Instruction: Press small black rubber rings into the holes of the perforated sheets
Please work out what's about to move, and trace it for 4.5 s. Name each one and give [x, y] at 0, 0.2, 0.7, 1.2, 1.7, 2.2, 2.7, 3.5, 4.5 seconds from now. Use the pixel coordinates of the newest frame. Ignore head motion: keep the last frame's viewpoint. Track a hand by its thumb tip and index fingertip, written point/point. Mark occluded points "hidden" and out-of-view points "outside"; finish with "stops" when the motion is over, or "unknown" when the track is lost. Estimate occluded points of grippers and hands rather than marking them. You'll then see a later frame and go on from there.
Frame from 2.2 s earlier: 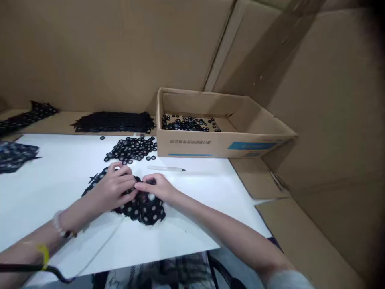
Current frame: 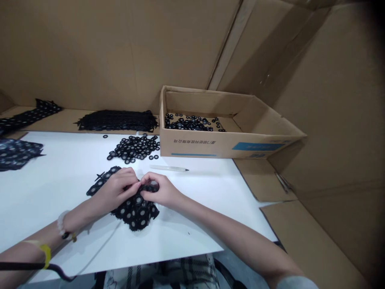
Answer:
black perforated sheet: [131, 204] [134, 205] [132, 200] [133, 200] [134, 199] [132, 201] [129, 201] [130, 202] [127, 197]
left hand: [139, 182]/[130, 194] [140, 183]/[131, 196] [112, 149]/[113, 156] [111, 149]/[114, 142] [131, 175]/[126, 183] [140, 194]/[129, 194] [145, 198]/[136, 199] [146, 195]/[138, 198] [111, 152]/[113, 151]
right hand: [141, 194]/[141, 187] [137, 194]/[140, 194] [143, 191]/[143, 194] [143, 191]/[142, 192] [144, 181]/[143, 176] [146, 196]/[139, 177] [144, 197]/[139, 179] [143, 193]/[137, 174] [146, 193]/[141, 180]

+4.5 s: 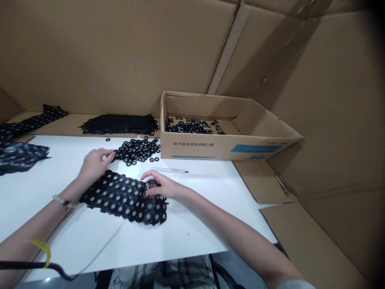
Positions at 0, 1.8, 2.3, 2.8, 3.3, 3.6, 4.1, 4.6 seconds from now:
black perforated sheet: [128, 197] [132, 198] [132, 198] [137, 200] [137, 202] [136, 204] [136, 199] [139, 198]
right hand: [146, 194]/[142, 181] [143, 185]/[147, 189] [144, 184]/[147, 188] [142, 188]/[147, 189] [143, 192]/[148, 193] [143, 193]/[145, 195] [142, 186]/[145, 187] [142, 183]/[145, 185]

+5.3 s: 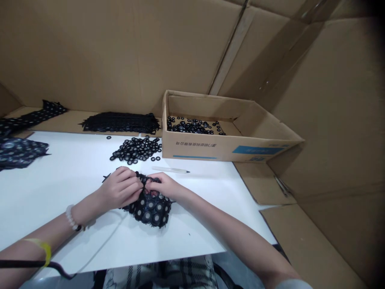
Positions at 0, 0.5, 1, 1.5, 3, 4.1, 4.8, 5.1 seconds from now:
black perforated sheet: [141, 202] [139, 202] [140, 200] [137, 195] [137, 196] [139, 199] [142, 201] [138, 199]
left hand: [140, 187]/[142, 190] [141, 178]/[137, 188] [139, 185]/[131, 193] [122, 156]/[124, 156] [115, 152]/[111, 165] unknown
right hand: [146, 187]/[147, 191] [138, 193]/[149, 192] [143, 192]/[149, 192] [145, 192]/[152, 192] [145, 182]/[148, 189] stops

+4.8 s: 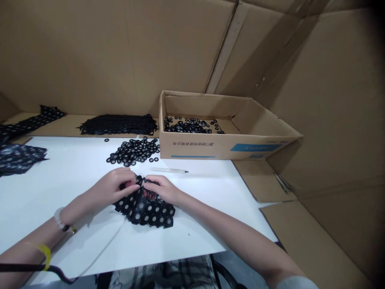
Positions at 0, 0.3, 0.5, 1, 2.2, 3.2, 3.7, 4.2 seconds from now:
left hand: [136, 181]/[130, 186] [120, 157]/[120, 170] [117, 153]/[122, 162] [126, 160]/[132, 162] unknown
right hand: [142, 185]/[146, 192] [142, 185]/[146, 194] [142, 185]/[146, 194] [141, 185]/[146, 194] [141, 188]/[144, 195] [141, 187]/[144, 194] [148, 181]/[153, 185] [144, 189]/[150, 188]

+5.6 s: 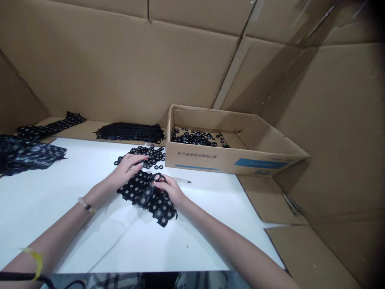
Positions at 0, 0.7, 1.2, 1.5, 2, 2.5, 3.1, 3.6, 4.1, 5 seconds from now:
black perforated sheet: [149, 197] [156, 200] [154, 203] [154, 203] [153, 204] [155, 200] [155, 200] [159, 205] [158, 204] [154, 200]
left hand: [141, 163]/[148, 158] [155, 186]/[147, 185] [155, 187]/[149, 194] [155, 186]/[152, 193] [156, 187]/[154, 195] [118, 148]/[122, 158] [150, 176]/[144, 182] [159, 191]/[147, 194] [156, 190]/[143, 189] [130, 157]/[129, 150]

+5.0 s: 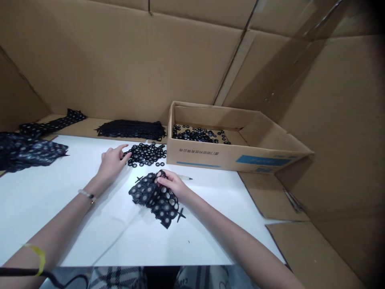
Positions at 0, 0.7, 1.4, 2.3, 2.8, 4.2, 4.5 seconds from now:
left hand: [131, 154]/[130, 147] [154, 172]/[150, 174] [155, 181]/[152, 187] [155, 175]/[146, 183] [156, 182]/[144, 185] [145, 165]/[140, 172] [158, 187]/[147, 191]

